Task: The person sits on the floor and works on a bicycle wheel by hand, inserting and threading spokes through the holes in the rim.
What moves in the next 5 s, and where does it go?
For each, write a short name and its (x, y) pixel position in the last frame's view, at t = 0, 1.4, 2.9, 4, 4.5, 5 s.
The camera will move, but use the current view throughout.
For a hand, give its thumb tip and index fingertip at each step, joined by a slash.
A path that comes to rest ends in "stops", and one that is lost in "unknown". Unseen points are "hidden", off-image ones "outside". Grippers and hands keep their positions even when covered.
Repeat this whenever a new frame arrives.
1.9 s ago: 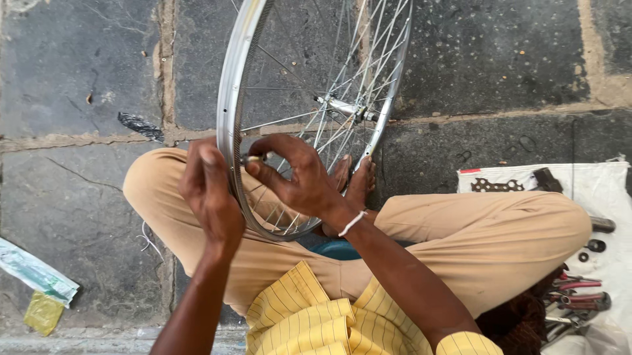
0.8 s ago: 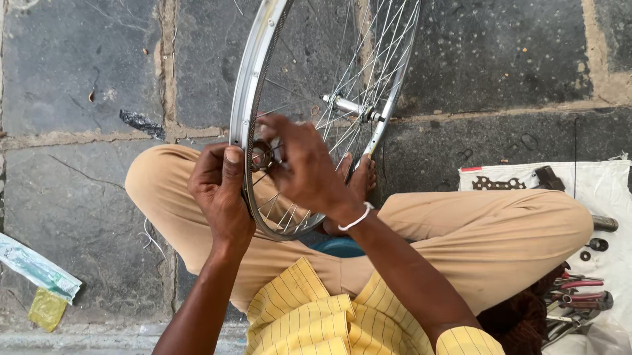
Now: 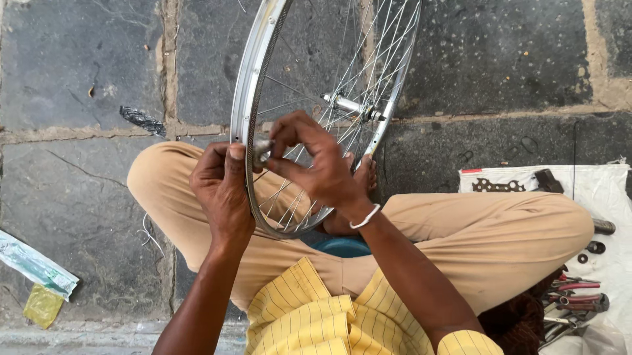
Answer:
small round metal spoke wrench: (262, 152) (252, 157) (250, 147) (253, 153) (248, 147) (255, 149)
left hand: (236, 147)/(246, 156) (229, 158)/(233, 144) (225, 155)/(234, 145) (229, 153)/(234, 141) (227, 157)/(235, 140) (229, 155)/(244, 146)
right hand: (266, 166)/(268, 134) (267, 181)/(264, 147) (257, 168)/(255, 154) (245, 153)/(253, 130) (246, 166)/(257, 147) (253, 173)/(265, 158)

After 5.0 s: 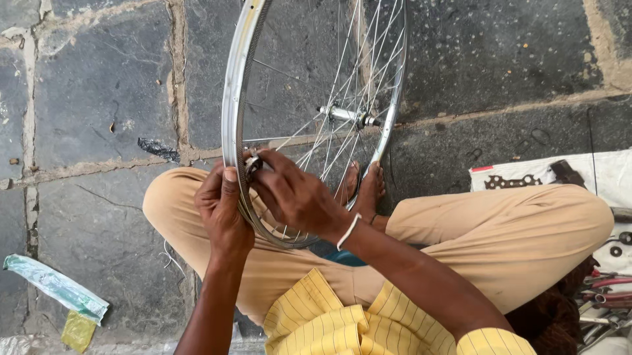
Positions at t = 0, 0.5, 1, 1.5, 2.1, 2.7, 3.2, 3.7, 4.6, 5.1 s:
small round metal spoke wrench: (253, 165) (247, 165) (287, 147) (261, 177) (264, 176) (262, 178) (256, 174) (270, 154) (245, 173) (250, 173)
left hand: (229, 172)/(243, 163) (225, 168)/(232, 163) (218, 159)/(240, 169) (230, 176)/(241, 173) (238, 178)/(246, 172) (234, 178)/(245, 177) (231, 176)/(239, 169) (229, 166)/(252, 178) (219, 177)/(229, 176) (222, 176)/(232, 178)
right hand: (254, 188)/(262, 172) (248, 178)/(258, 161) (283, 161)/(290, 140) (257, 191)/(250, 161) (270, 183)/(262, 148) (265, 188)/(259, 153) (263, 198)/(257, 168) (270, 169)/(272, 147) (254, 200)/(239, 166) (252, 185)/(242, 142)

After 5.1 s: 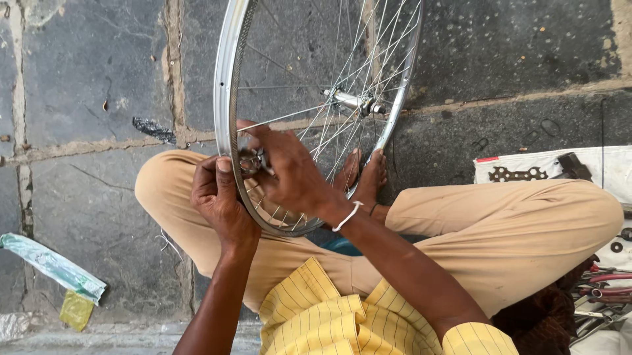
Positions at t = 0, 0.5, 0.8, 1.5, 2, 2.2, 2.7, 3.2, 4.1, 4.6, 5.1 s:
small round metal spoke wrench: (251, 161) (249, 166) (286, 131) (259, 159) (254, 160) (259, 157) (261, 159) (277, 130) (252, 146) (252, 148) (247, 146)
left hand: (222, 163)/(232, 165) (216, 152)/(225, 151) (224, 143)/(245, 157) (227, 158)/(242, 155) (228, 156)/(242, 157) (229, 155)/(244, 153) (232, 156)/(248, 157) (216, 127)/(245, 143) (225, 152)/(228, 133) (224, 150)/(234, 147) (226, 154)/(236, 142)
right hand: (253, 173)/(243, 127) (249, 182)/(248, 165) (281, 147)/(292, 125) (269, 172)/(261, 138) (271, 186)/(257, 149) (256, 176)/(254, 127) (261, 164)/(263, 132) (273, 148)/(284, 134) (261, 172)/(264, 159) (246, 159)/(249, 128) (255, 172)/(254, 128)

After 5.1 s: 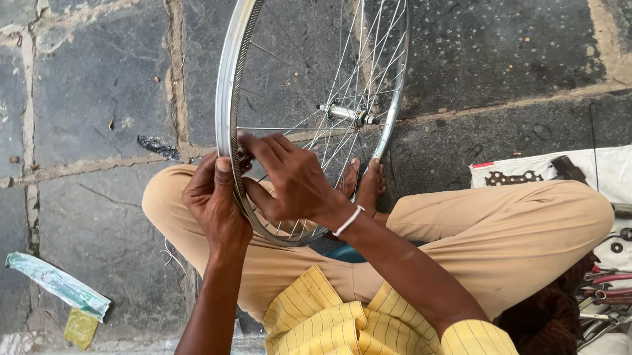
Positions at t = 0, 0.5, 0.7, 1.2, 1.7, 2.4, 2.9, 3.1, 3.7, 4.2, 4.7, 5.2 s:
silver spoked bicycle wheel: (341, 111) (341, 114) (343, 112) (332, 134) (318, 113) (329, 112) (342, 110) stops
small round metal spoke wrench: (244, 158) (251, 157) (248, 155) (305, 148) (257, 162) (263, 169) (270, 172) (260, 169) (267, 173) (262, 170) (272, 168) (284, 152)
left hand: (224, 165)/(233, 155) (222, 167)/(227, 151) (227, 163)/(238, 159) (243, 128)/(258, 158) (232, 165)/(247, 169) (236, 167)/(248, 168) (244, 176)/(249, 160) (236, 170)/(248, 172) (238, 171)/(249, 176) (239, 174)/(251, 171) (240, 177)/(247, 168) (237, 157)/(258, 179)
right hand: (252, 183)/(250, 140) (259, 179)/(262, 165) (254, 177)/(246, 137) (295, 160)/(310, 138) (261, 171)/(260, 155) (256, 187)/(250, 160) (269, 173)/(258, 144) (277, 182)/(274, 167) (268, 190)/(261, 149) (266, 187)/(271, 173) (277, 178)/(272, 155) (279, 170)/(287, 146)

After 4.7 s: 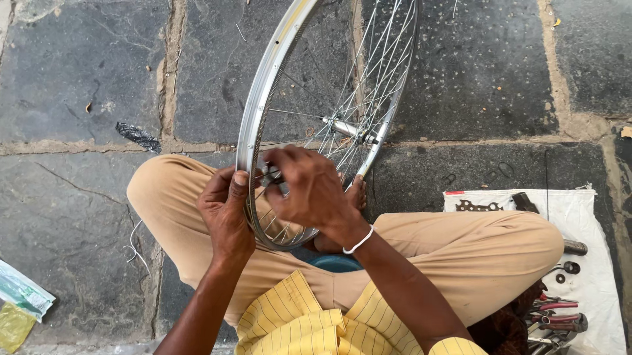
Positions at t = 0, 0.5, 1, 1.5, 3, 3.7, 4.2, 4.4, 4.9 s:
small round metal spoke wrench: (272, 174) (290, 160) (261, 179) (259, 179) (267, 175) (302, 137) (275, 164) (267, 160) (273, 160)
left hand: (241, 179)/(247, 171) (243, 159)/(257, 183) (233, 179)/(241, 177) (233, 177)/(239, 180) (244, 185)/(252, 178) (244, 152)/(259, 175) (248, 167)/(254, 152) (244, 164)/(256, 161) (246, 157)/(256, 169)
right hand: (275, 184)/(273, 161) (283, 176)/(293, 155) (261, 191)/(258, 148) (271, 194)/(268, 170) (260, 193)/(269, 182) (298, 146)/(304, 130) (273, 171)/(274, 140) (272, 179)/(278, 166) (269, 185)/(267, 148)

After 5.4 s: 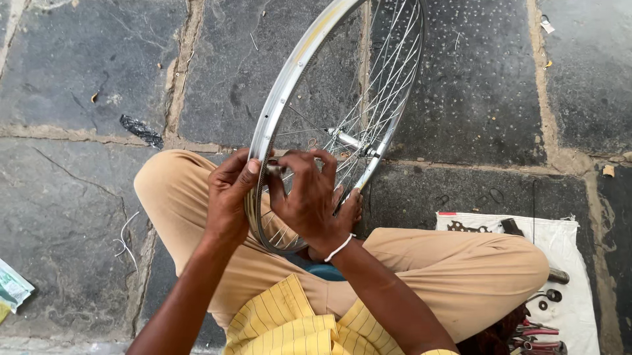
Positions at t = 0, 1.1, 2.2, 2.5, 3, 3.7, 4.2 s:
small round metal spoke wrench: (275, 169) (286, 144) (262, 159) (265, 160) (260, 158) (260, 157) (267, 162)
left hand: (254, 165)/(265, 159) (246, 148)/(256, 169) (241, 153)/(245, 147) (240, 160)/(245, 148) (244, 160)/(251, 151) (239, 160)/(246, 153) (246, 157)/(253, 162)
right hand: (271, 171)/(282, 161) (282, 153)/(288, 133) (260, 163)/(268, 145) (260, 167)/(271, 157) (260, 176)/(267, 141) (259, 174)/(267, 161) (260, 172)/(275, 153)

